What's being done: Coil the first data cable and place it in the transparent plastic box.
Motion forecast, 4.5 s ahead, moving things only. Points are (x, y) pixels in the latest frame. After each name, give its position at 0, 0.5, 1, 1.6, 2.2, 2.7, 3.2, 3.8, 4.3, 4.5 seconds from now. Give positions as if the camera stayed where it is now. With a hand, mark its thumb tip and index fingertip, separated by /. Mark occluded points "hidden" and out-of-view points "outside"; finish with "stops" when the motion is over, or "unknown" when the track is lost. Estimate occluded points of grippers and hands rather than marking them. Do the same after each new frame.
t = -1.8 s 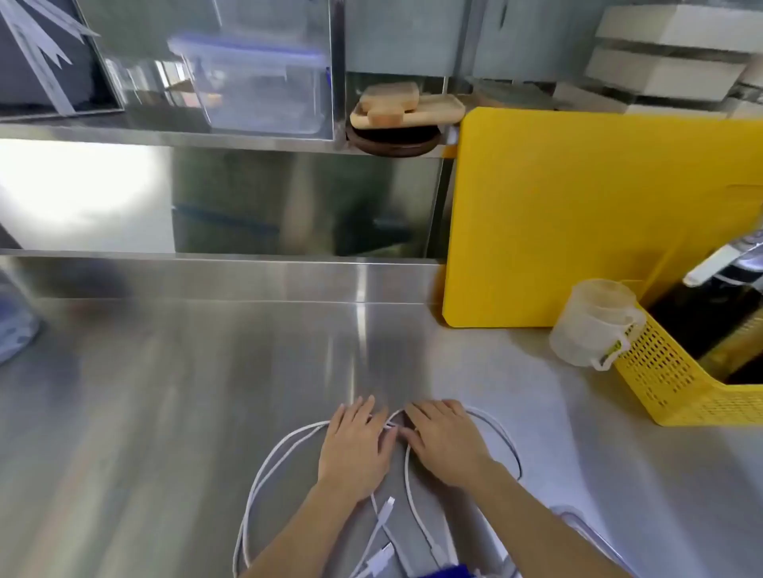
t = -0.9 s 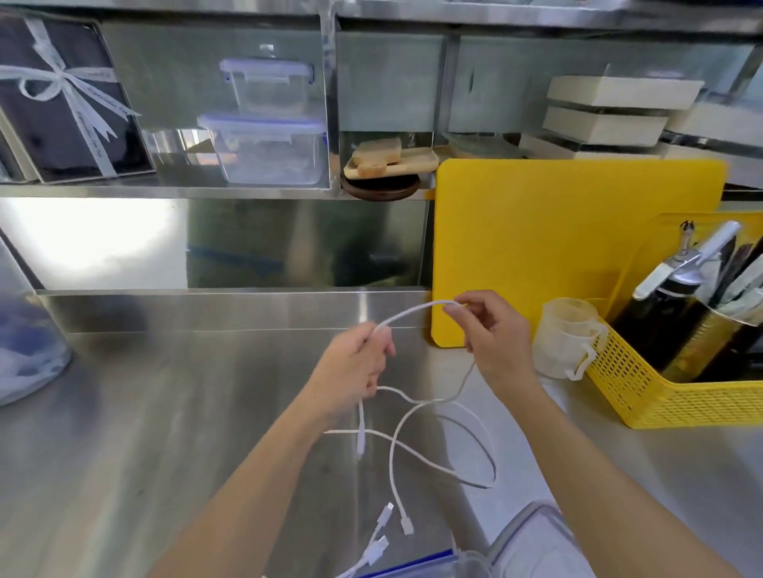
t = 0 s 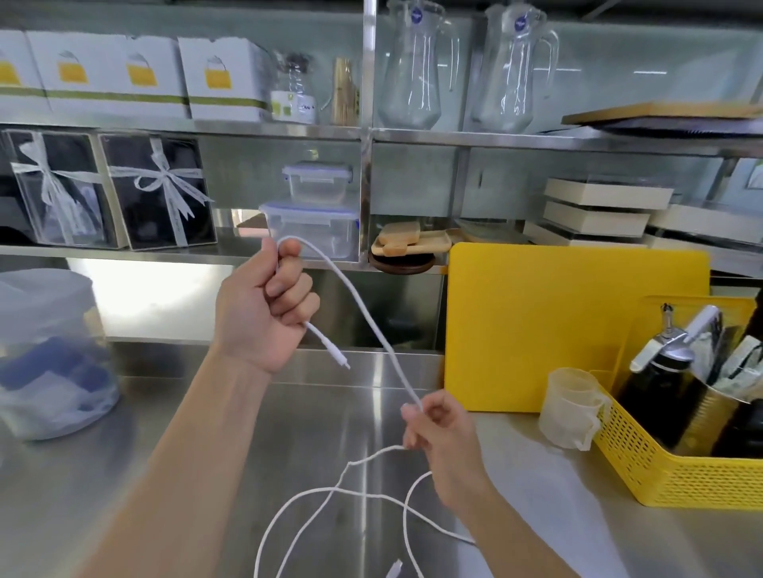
white data cable with slim plugs: (387, 449) (450, 439) (434, 355) (425, 390) (407, 350) (337, 337) (367, 416) (357, 374) (367, 453) (374, 454)
left hand: (275, 238)/(297, 253) (229, 188)/(244, 205) (282, 253)/(306, 271) (385, 342)/(397, 375) (385, 353)/(380, 388) (303, 279)/(325, 295) (396, 362)/(400, 410) (327, 317)/(336, 348) (389, 381)/(385, 429) (403, 412)/(396, 452)
right hand: (403, 410)/(417, 416) (422, 360)/(441, 370) (447, 363)/(446, 378) (401, 331)/(402, 338) (506, 270)/(506, 276) (424, 413)/(390, 388) (380, 384)/(398, 386) (435, 402)/(427, 404) (395, 468)/(393, 473) (383, 433)/(413, 428)

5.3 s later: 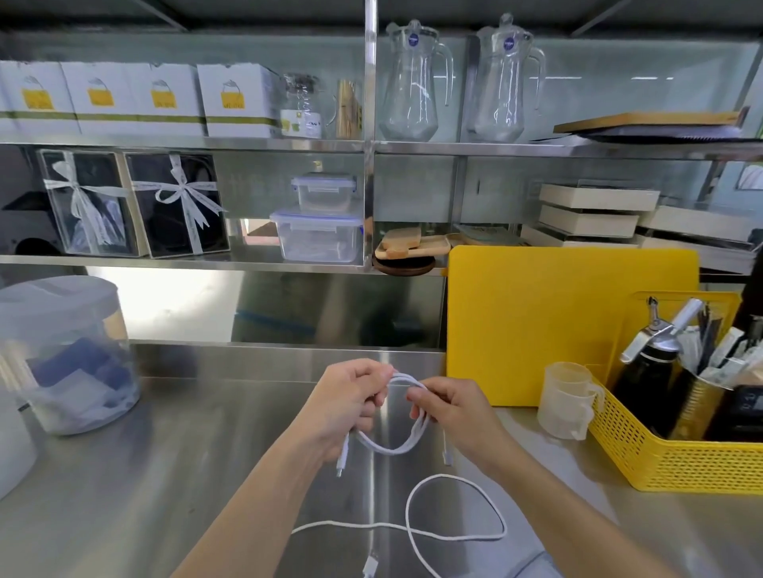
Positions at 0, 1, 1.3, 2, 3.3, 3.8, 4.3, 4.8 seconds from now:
white data cable with slim plugs: (391, 415) (394, 425) (388, 418) (417, 441) (389, 425) (387, 446) (407, 470) (422, 466)
left hand: (390, 367)/(397, 384) (382, 379)/(378, 396) (379, 371)/(376, 390) (401, 404)/(406, 425) (396, 458)/(417, 438) (366, 437)/(380, 449) (385, 445)/(398, 461) (396, 457)/(415, 463)
right hand: (405, 388)/(405, 411) (401, 423)/(411, 384) (403, 421)/(409, 432) (425, 397)/(422, 419) (413, 427)/(405, 434) (420, 452)/(405, 435) (427, 458)/(417, 463) (423, 443)/(424, 446)

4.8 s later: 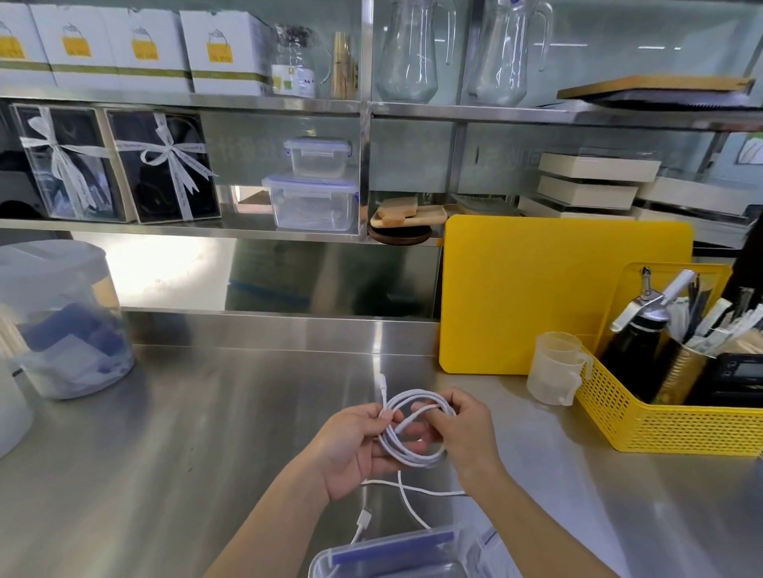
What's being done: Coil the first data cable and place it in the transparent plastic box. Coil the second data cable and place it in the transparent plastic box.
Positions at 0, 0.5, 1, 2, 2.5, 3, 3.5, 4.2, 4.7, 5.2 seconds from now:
white data cable with slim plugs: (415, 427) (404, 442) (396, 468) outside outside (373, 549) stops
white data cable with wide USB plug: (408, 489) (408, 489) (408, 489) (408, 489) (408, 489) (408, 489) (402, 465) (412, 359) (410, 345) (442, 317)
left hand: (390, 416)/(409, 422) (388, 431)/(408, 437) (381, 449)/(374, 446) outside/(345, 564) (361, 561)/(356, 544) (358, 474)/(356, 436) (344, 479)/(347, 480) (405, 359)/(403, 365) (383, 356)/(388, 370) (336, 353)/(332, 379)
right hand: (417, 404)/(418, 407) (420, 413)/(419, 420) (398, 441)/(412, 443) outside outside/(400, 574) (397, 480)/(393, 435) (415, 488)/(417, 494) (416, 365)/(409, 365) (401, 355)/(396, 337) (480, 315)/(492, 311)

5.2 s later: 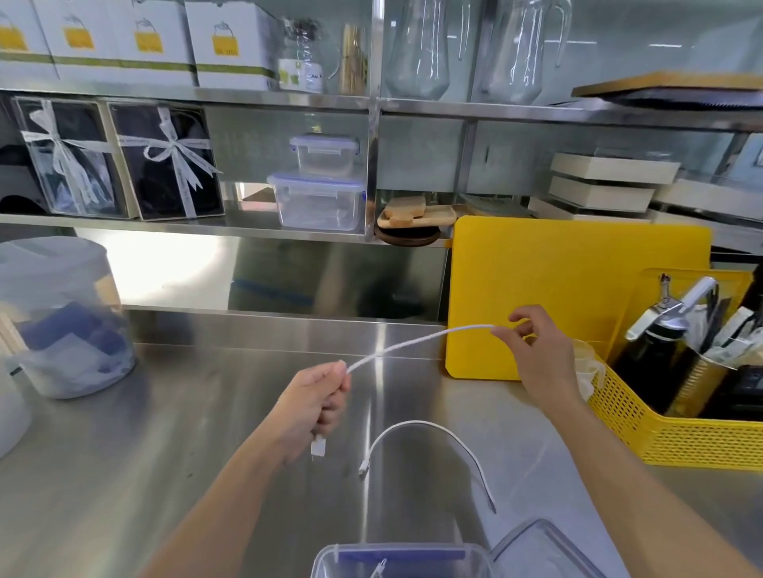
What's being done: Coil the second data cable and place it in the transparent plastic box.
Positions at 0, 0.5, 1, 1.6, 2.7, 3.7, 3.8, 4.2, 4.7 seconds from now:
white data cable with wide USB plug: (459, 330) (381, 427) (394, 405) (403, 410) (397, 383) (359, 375) (351, 389) (364, 394) (395, 391)
left hand: (342, 361)/(338, 389) (336, 343)/(347, 367) (374, 372)/(380, 394) (387, 358)/(383, 392) (364, 353)/(359, 384) (295, 304)/(310, 316) (306, 308)/(324, 321) (379, 352)/(385, 382) (378, 358)/(373, 383)
right hand: (494, 323)/(506, 319) (408, 416)/(404, 418) (391, 368)/(379, 369) (391, 372)/(396, 393) (452, 353)/(460, 360) (413, 404)/(402, 409) (398, 414)/(386, 422) (374, 371)/(372, 368) (406, 349)/(408, 350)

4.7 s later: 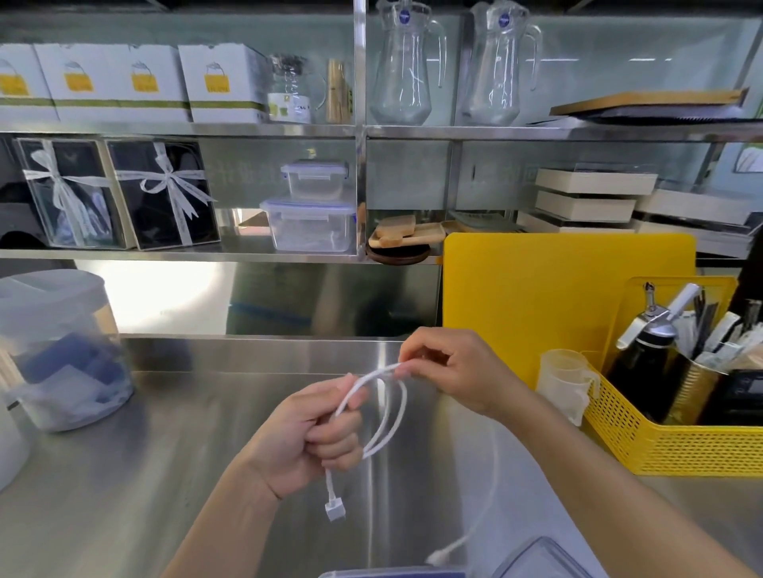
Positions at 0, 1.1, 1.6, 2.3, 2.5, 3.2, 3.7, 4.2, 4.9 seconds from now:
white data cable with wide USB plug: (379, 411) (378, 447) (386, 426) (391, 424) (394, 434) (395, 439) (390, 428) (408, 436) (410, 457)
left hand: (363, 379)/(358, 405) (388, 393)/(385, 430) (376, 364)/(376, 391) (382, 369)/(372, 395) (389, 380)/(381, 408) (379, 391)/(359, 414) (375, 375)/(358, 397) (397, 379)/(397, 407) (389, 444)/(384, 470)
right hand: (392, 368)/(394, 370) (358, 421)/(364, 400) (386, 373)/(387, 388) (414, 380)/(402, 378) (418, 364)/(406, 376) (405, 418)/(398, 399) (418, 410)/(405, 444) (428, 399)/(419, 423) (427, 415)/(424, 438)

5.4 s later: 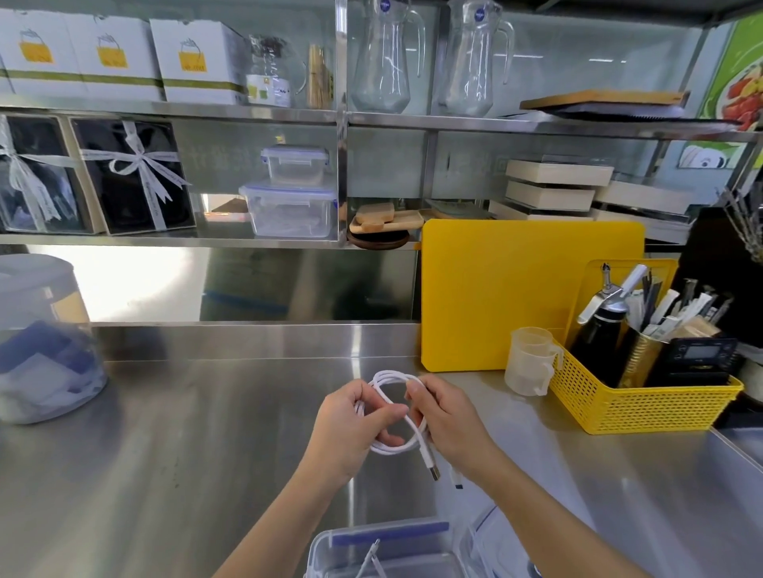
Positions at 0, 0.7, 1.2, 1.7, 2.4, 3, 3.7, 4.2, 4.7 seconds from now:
white data cable with wide USB plug: (393, 414) (376, 438) (366, 447) (361, 453) (372, 428) (378, 427) (385, 455) (394, 452) (415, 510)
left hand: (402, 405)/(388, 411) (369, 412)/(379, 434) (330, 438)/(352, 425) (325, 435)/(328, 428) (346, 426)/(356, 430) (354, 432)/(360, 429) (370, 438)/(381, 439) (375, 431)/(386, 440) (399, 485)/(385, 481)
right hand: (408, 378)/(400, 401) (384, 403)/(376, 420) (370, 426)/(370, 425) (378, 451)/(387, 456) (399, 450)/(386, 427) (394, 425)/(406, 385) (396, 447)/(393, 421) (408, 416)/(416, 428) (420, 484)/(430, 478)

